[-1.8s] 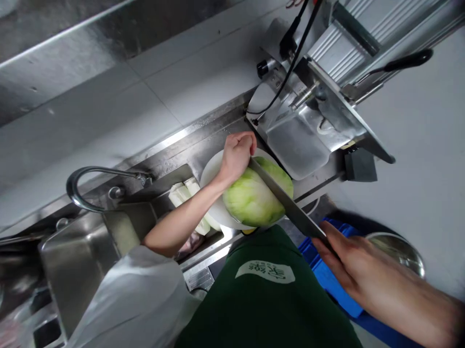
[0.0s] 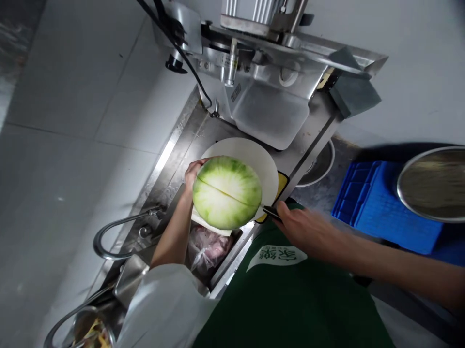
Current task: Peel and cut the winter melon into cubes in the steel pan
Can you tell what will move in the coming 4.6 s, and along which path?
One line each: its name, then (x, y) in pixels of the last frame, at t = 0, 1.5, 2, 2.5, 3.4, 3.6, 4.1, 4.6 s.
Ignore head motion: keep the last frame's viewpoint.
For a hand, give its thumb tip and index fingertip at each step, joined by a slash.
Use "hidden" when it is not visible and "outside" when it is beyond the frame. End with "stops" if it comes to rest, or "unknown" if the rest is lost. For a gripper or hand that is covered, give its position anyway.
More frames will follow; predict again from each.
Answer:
steel cleaver with black handle: (263, 208) hidden hidden (282, 178) (255, 176) (235, 201) (233, 189) (229, 195)
peeled winter melon (main piece): (227, 192) hidden hidden (237, 184) (234, 188) stops
right hand: (272, 216)/(275, 212) (272, 208)/(270, 203) (267, 204)/(267, 201) (267, 205)/(269, 202) (343, 181)/(338, 139) (260, 172)/(270, 135) (253, 160)/(268, 135) (255, 163)/(270, 143)

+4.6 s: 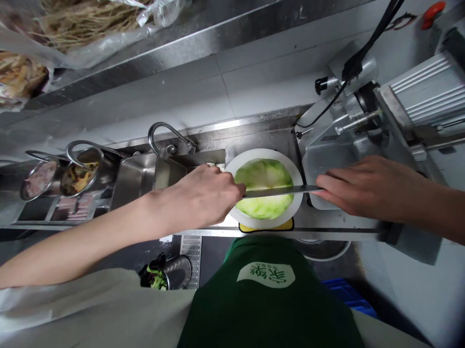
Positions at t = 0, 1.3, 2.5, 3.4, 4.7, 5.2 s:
steel cleaver with black handle: (282, 190) (282, 185) (303, 190) (301, 186) hidden hidden
left hand: (237, 196)/(228, 208) (221, 159)/(227, 168) (224, 175)/(228, 174) (231, 175)/(234, 176) (235, 186)/(238, 182) (258, 157)/(271, 152)

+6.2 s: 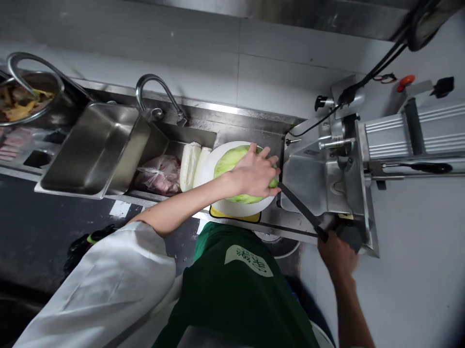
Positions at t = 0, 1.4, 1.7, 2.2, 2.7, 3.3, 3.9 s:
steel cleaver with black handle: (304, 210) (294, 211) stops
peeled winter melon (main piece): (245, 175) (252, 175) (246, 176) (246, 178) (246, 179) (251, 191) (255, 187)
left hand: (281, 191)/(273, 180) (273, 180)/(268, 148) (263, 173)/(263, 149) (256, 174)/(263, 154) (244, 174)/(254, 154) (230, 172)/(241, 155) (235, 169)/(244, 157)
right hand: (321, 238)/(325, 241) (279, 188)/(293, 168) (256, 181)/(264, 157) (255, 180)/(260, 155) (249, 172)/(252, 150) (273, 175)/(272, 163) (268, 185)/(282, 169)

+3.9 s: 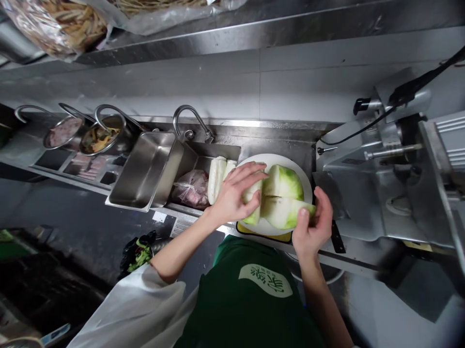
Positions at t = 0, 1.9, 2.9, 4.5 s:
peeled winter melon (main piece): (286, 212) (296, 218) (340, 195) (340, 195)
winter melon quarter: (283, 183) (283, 183) (238, 173) (243, 167)
winter melon half, split lengthwise: (251, 200) (217, 192) (218, 181) (199, 168)
left hand: (262, 193)/(271, 179) (176, 187)/(181, 181) (208, 178)/(209, 178) (258, 176)/(255, 161)
right hand: (301, 209)/(317, 190) (293, 214)/(283, 204) (247, 198)/(264, 185) (243, 195)/(246, 192)

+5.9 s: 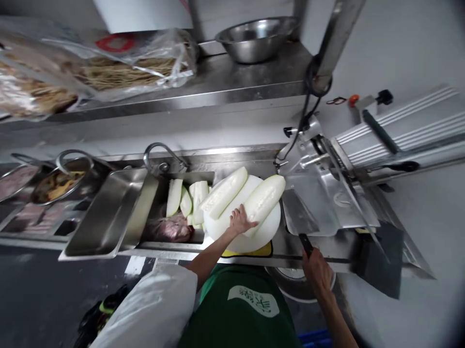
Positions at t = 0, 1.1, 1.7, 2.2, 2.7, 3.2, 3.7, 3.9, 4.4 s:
steel cleaver with black handle: (299, 224) (295, 256) (324, 293) (296, 264) (249, 214) (245, 208) (242, 204) stops
peeled winter melon (main piece): (262, 204) (255, 207) (256, 204) (238, 208) (230, 212) stops
winter melon quarter: (225, 192) (197, 193) (194, 199) stops
left hand: (258, 225)/(242, 207) (200, 199)/(191, 186) (261, 223)/(256, 196) (223, 223)/(230, 198) (219, 224)/(217, 211) stops
right hand: (305, 252)/(310, 255) (288, 309)/(291, 299) (305, 324)/(311, 331) (297, 291)/(295, 295) (261, 238)/(263, 240) (257, 231)/(260, 231) (255, 220)/(258, 225) (253, 218)/(255, 223) (251, 219)/(255, 220)

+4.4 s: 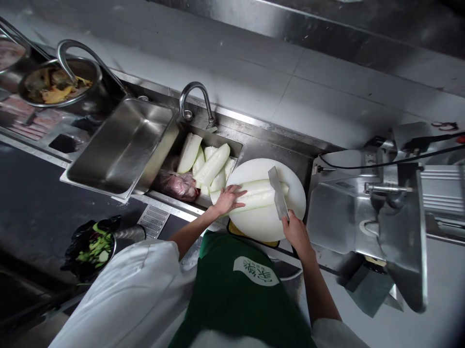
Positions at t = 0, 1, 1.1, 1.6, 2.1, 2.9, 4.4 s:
steel cleaver with black handle: (278, 195) (314, 234) (318, 239) (310, 232) (303, 224) (284, 210) (275, 220)
peeled winter melon (main piece): (251, 195) (252, 197) (257, 199) (257, 197) (257, 198) (257, 199) (266, 210)
left hand: (244, 206)/(246, 192) (253, 199)/(244, 183) (251, 182)/(240, 169) (236, 175)/(235, 173) (234, 177)/(233, 176) (229, 179)/(228, 178) (239, 195)/(233, 193)

